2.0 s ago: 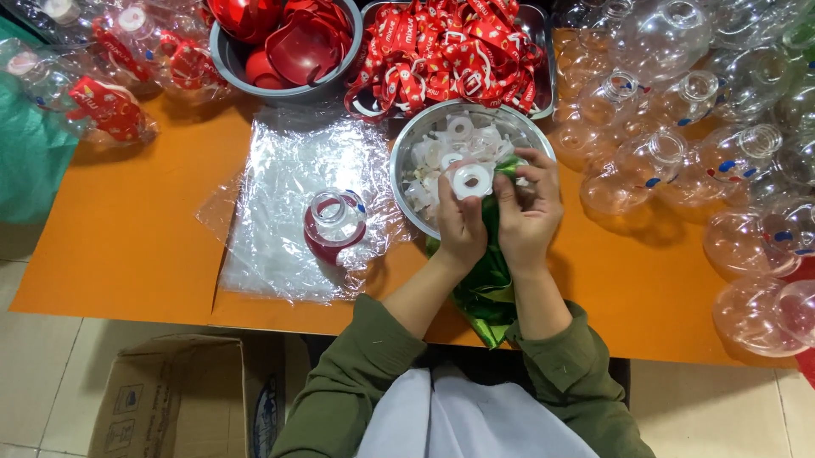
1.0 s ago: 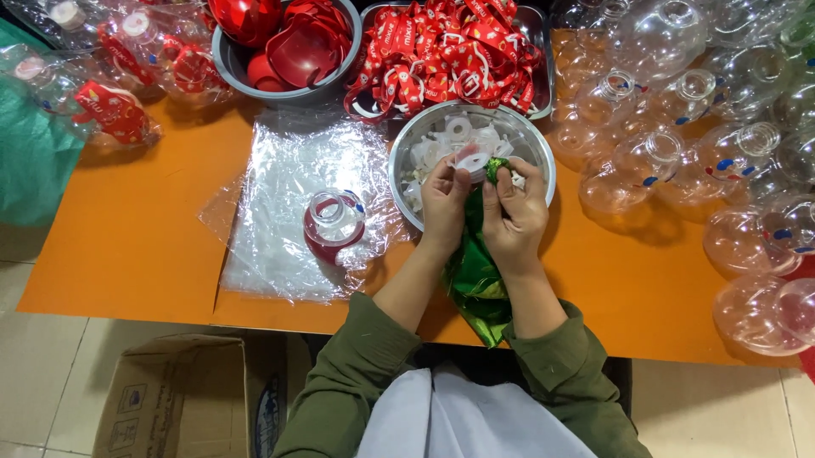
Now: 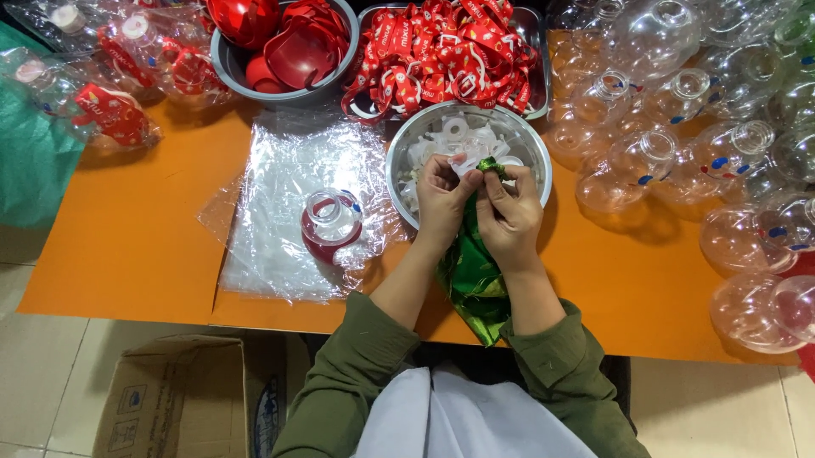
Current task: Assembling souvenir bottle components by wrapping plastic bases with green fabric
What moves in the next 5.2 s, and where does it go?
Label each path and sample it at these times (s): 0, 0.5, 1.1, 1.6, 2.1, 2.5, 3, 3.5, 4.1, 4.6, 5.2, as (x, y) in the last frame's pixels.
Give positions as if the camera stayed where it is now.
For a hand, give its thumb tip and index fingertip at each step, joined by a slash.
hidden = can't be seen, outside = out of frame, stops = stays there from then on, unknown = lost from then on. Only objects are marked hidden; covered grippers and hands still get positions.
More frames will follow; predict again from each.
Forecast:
translucent white plastic cap: (467, 165) (481, 176) (481, 176) (488, 182) (488, 186) (487, 188) (479, 189) (479, 187) (473, 192) (477, 198) (468, 195)
left hand: (478, 172)/(457, 168) (484, 182)/(479, 162) (480, 182)/(484, 156) (502, 200)/(494, 144) (489, 195)/(471, 126) (492, 201)/(476, 127) (487, 198)/(470, 140) (482, 189)/(462, 131) (473, 188)/(464, 131) (467, 190)/(476, 135) (481, 207)/(471, 140)
right hand: (485, 183)/(484, 171) (503, 178)/(506, 166) (502, 184)/(505, 177) (509, 182)/(515, 180) (507, 184)/(513, 179) (505, 186)/(513, 180) (487, 185)/(498, 181) (494, 189)/(499, 180) (492, 198)/(486, 185) (497, 191)/(496, 184) (489, 190)/(492, 186)

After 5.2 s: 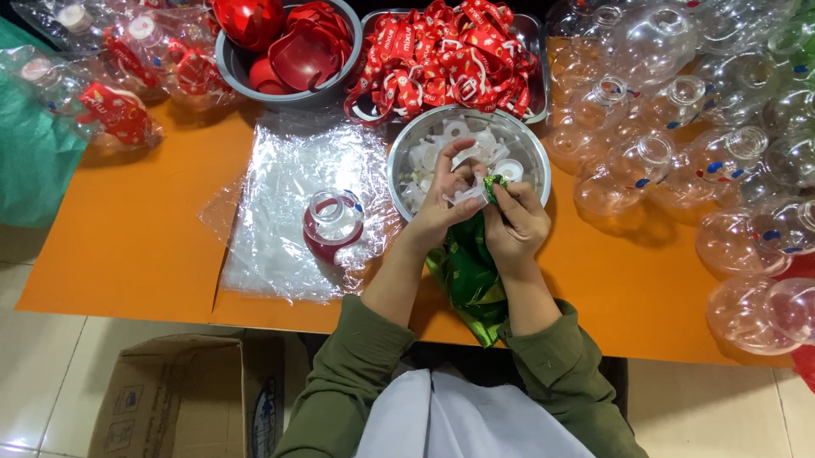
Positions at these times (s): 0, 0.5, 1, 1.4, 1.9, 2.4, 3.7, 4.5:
translucent white plastic cap: (469, 193) (474, 189) (475, 188) (473, 190) (472, 197) (480, 194) (459, 166) (463, 172)
left hand: (482, 205)/(472, 140) (486, 198)/(477, 132) (478, 190)/(474, 129) (477, 191)/(473, 126) (480, 211)/(471, 121) (494, 210)/(460, 124) (445, 165)/(464, 135) (452, 177)/(475, 142)
right hand: (489, 189)/(493, 185) (486, 189)/(491, 195) (474, 195)/(481, 191) (480, 192)/(486, 186) (479, 198)/(491, 191) (496, 194)/(507, 180) (471, 190)/(461, 182) (461, 203)/(453, 198)

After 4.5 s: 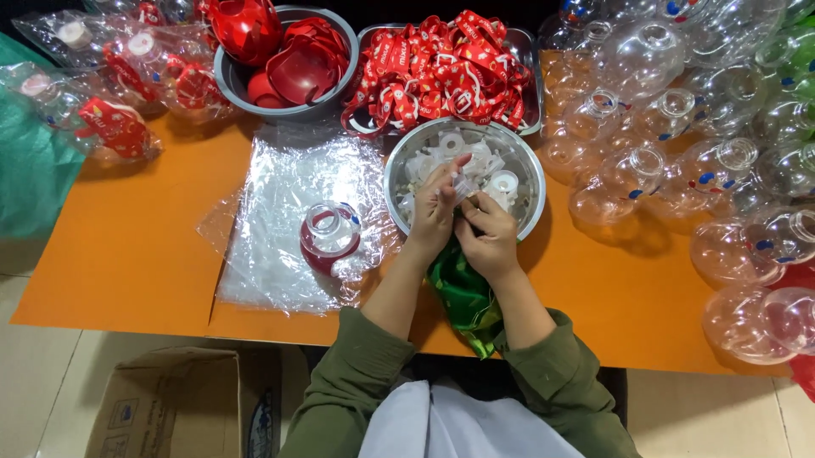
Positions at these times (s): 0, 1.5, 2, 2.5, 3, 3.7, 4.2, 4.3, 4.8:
translucent white plastic cap: (460, 182) (485, 182) (492, 192) (450, 176) (457, 185) (447, 187) (439, 181) stops
shiny green cloth: (462, 286) (475, 273) (497, 275) (481, 270) (470, 277) (465, 279) stops
left hand: (449, 188)/(471, 153) (487, 195)/(479, 153) (495, 209)/(496, 170) (467, 188)/(459, 148) (453, 183)/(476, 171) (431, 169)/(459, 176) (419, 167)/(443, 184) (428, 165)/(440, 189) (423, 162)/(450, 193)
right hand: (458, 213)/(450, 208) (473, 198)/(482, 186) (514, 197)/(506, 183) (497, 197)/(500, 182) (457, 209)/(463, 203) (448, 213)/(451, 205) (455, 216)/(444, 200) (457, 216)/(446, 199) (463, 209)/(449, 194)

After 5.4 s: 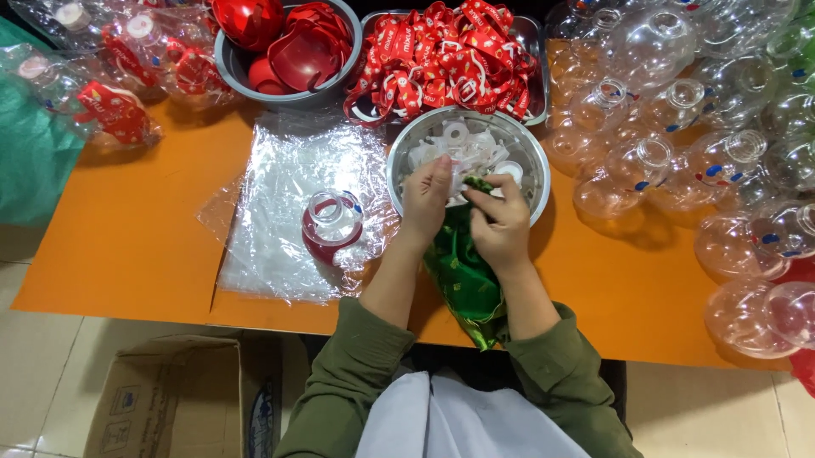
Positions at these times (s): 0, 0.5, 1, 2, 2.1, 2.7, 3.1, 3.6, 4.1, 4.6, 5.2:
translucent white plastic cap: (451, 179) (460, 172) (471, 180) (456, 164) (450, 161) (451, 156) (452, 151) (453, 154) (450, 158) (459, 162) (451, 156)
shiny green cloth: (466, 271) (475, 265) (471, 267) (470, 268) (471, 278) (474, 277) (476, 278) (484, 267) (470, 276) stops
left hand: (444, 161)/(457, 184) (444, 164)/(468, 146) (458, 171)/(485, 157) (442, 161)/(464, 145) (437, 159)/(456, 142) (439, 159)/(456, 139) (443, 159)/(446, 137) (444, 158)/(443, 139) (439, 157)/(445, 135) (438, 157)/(453, 158) (430, 152)/(444, 157)
right hand: (479, 202)/(465, 186) (501, 201)/(501, 179) (495, 202)/(493, 181) (495, 191)/(490, 177) (490, 208)/(493, 198) (475, 300)/(469, 275) (469, 280)/(483, 250) (473, 287)/(471, 275) (495, 277)/(494, 285) (516, 204)/(510, 174) (486, 161)/(487, 154)

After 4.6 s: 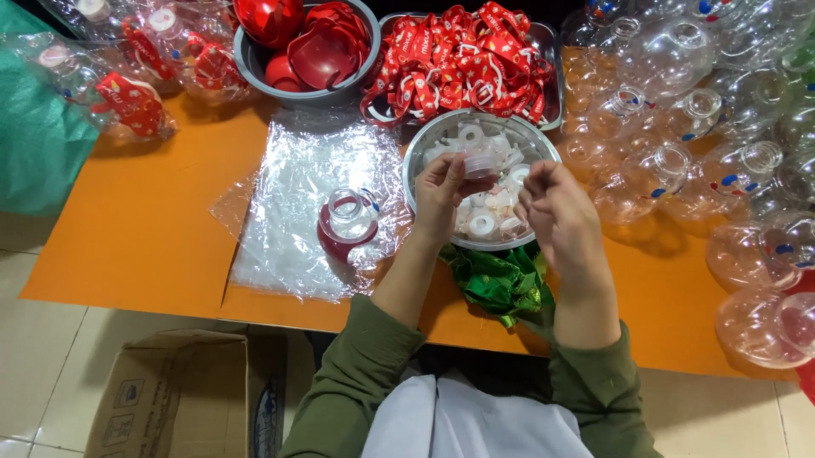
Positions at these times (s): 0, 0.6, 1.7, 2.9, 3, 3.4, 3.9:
left hand: (457, 159)/(471, 160) (449, 154)/(462, 159) (472, 155)/(470, 158) (478, 175)/(474, 168) (478, 176)/(475, 168) (483, 174)/(483, 165) (485, 172)/(482, 162)
right hand: (535, 207)/(530, 177) (504, 164)/(505, 157) (482, 170)/(486, 160) (486, 167)/(487, 166) (487, 166)/(489, 167) (490, 167)/(506, 141) (490, 168)/(503, 144)

